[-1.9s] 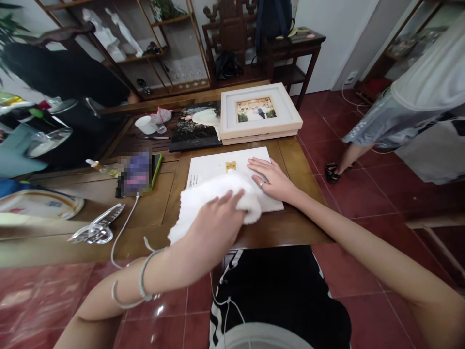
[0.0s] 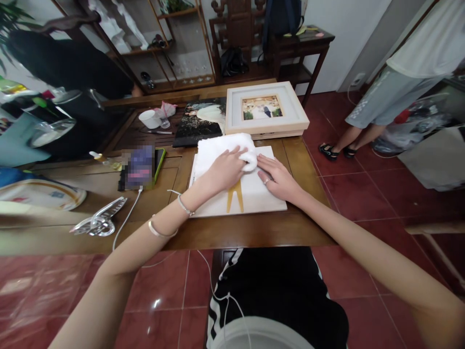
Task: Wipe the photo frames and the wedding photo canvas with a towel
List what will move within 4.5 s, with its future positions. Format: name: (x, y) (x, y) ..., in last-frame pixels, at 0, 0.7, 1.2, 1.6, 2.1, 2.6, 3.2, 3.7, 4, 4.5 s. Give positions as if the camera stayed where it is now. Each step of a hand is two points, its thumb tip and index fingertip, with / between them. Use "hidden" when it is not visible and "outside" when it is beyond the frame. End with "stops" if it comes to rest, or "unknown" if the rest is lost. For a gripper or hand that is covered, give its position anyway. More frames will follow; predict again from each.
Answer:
white towel: (224, 157) (223, 214) (221, 161) (225, 202) (223, 180) (218, 157) (219, 217) (214, 163) (213, 188) (212, 194)
left hand: (242, 168)/(246, 164) (243, 239)/(248, 235) (241, 173)/(245, 169) (246, 223)/(250, 219) (240, 195)/(244, 194) (237, 169)/(241, 166) (239, 244)/(242, 240) (229, 180)/(236, 178) (230, 206)/(236, 204) (224, 218)/(230, 217)

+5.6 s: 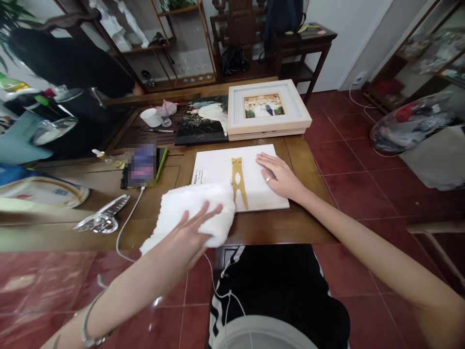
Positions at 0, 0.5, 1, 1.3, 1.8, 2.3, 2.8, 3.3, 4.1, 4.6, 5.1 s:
white towel: (193, 214) (194, 157) (191, 214) (196, 182) (212, 158) (221, 154) (217, 155) (226, 190) (226, 162) (246, 193) (213, 181)
left hand: (199, 237)/(206, 245) (207, 170)/(206, 176) (194, 239)/(196, 249) (207, 188)/(199, 196) (236, 154)/(219, 157) (241, 158)/(225, 163) (237, 159)/(223, 166) (244, 213)/(248, 212) (243, 177)/(247, 175) (264, 216)/(266, 212) (222, 194)/(230, 197)
right hand: (263, 170)/(252, 161) (263, 170)/(252, 161) (263, 170)/(252, 161) (263, 171)/(252, 161) (263, 171)/(252, 161) (263, 171)/(251, 161) (263, 171)/(252, 162) (264, 171)/(252, 158) (263, 169)/(254, 156) (264, 163)/(257, 149) (259, 174)/(251, 161)

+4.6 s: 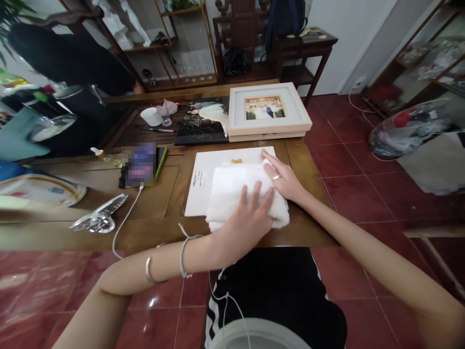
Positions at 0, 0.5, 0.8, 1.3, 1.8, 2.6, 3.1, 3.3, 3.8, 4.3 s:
white towel: (245, 195) (212, 182) (253, 145) (225, 152) (223, 180) (221, 155) (220, 217) (216, 200) (210, 170) (204, 218)
left hand: (263, 219)/(265, 214) (221, 195)/(229, 198) (265, 152)/(257, 159) (241, 162)/(238, 165) (241, 198)/(245, 198) (238, 170)/(242, 171) (233, 246)/(238, 247) (228, 224)/(235, 225) (225, 188)/(232, 188) (212, 246)/(214, 258)
right hand: (264, 165)/(257, 150) (258, 175)/(251, 163) stops

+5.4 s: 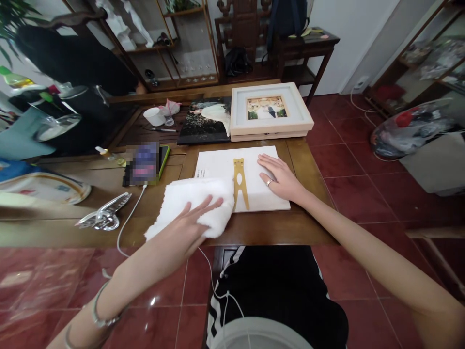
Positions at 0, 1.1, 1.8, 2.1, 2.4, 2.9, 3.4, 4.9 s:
white towel: (194, 207) (226, 151) (239, 173) (242, 211) (225, 185) (257, 148) (232, 156) (220, 213)
left hand: (206, 228)/(207, 240) (244, 160)/(237, 167) (258, 194)/(262, 194) (263, 241)/(266, 237) (237, 199)/(237, 202) (278, 147)/(265, 155) (247, 165)/(248, 166) (234, 236)/(240, 235)
right hand: (262, 174)/(254, 162) (261, 175)/(253, 161) (268, 162)/(259, 151) (263, 168)/(254, 161) (261, 175)/(254, 163) stops

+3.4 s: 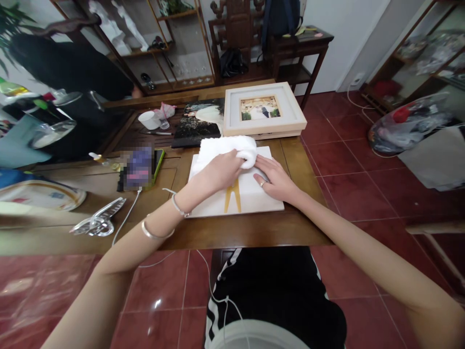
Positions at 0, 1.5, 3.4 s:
white towel: (225, 157) (215, 215) (166, 204)
left hand: (240, 166)/(242, 167) (228, 238)/(235, 237) (183, 219)/(189, 223)
right hand: (256, 175)/(246, 162) (258, 173)/(247, 163) (218, 225)/(212, 195)

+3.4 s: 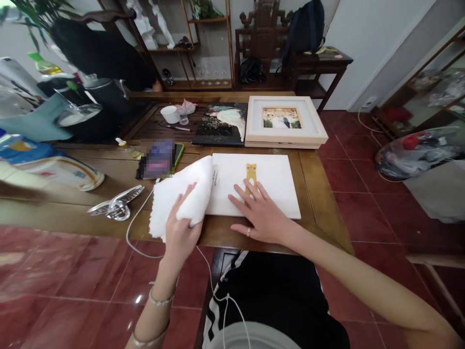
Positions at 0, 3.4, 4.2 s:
white towel: (182, 198) (192, 213) (192, 213)
white-backed photo panel with gold stand: (251, 185) (194, 92) hidden
dark wedding photo canvas: (222, 124) hidden (186, 176)
right hand: (234, 225)/(230, 195) (226, 98)/(207, 89) unknown

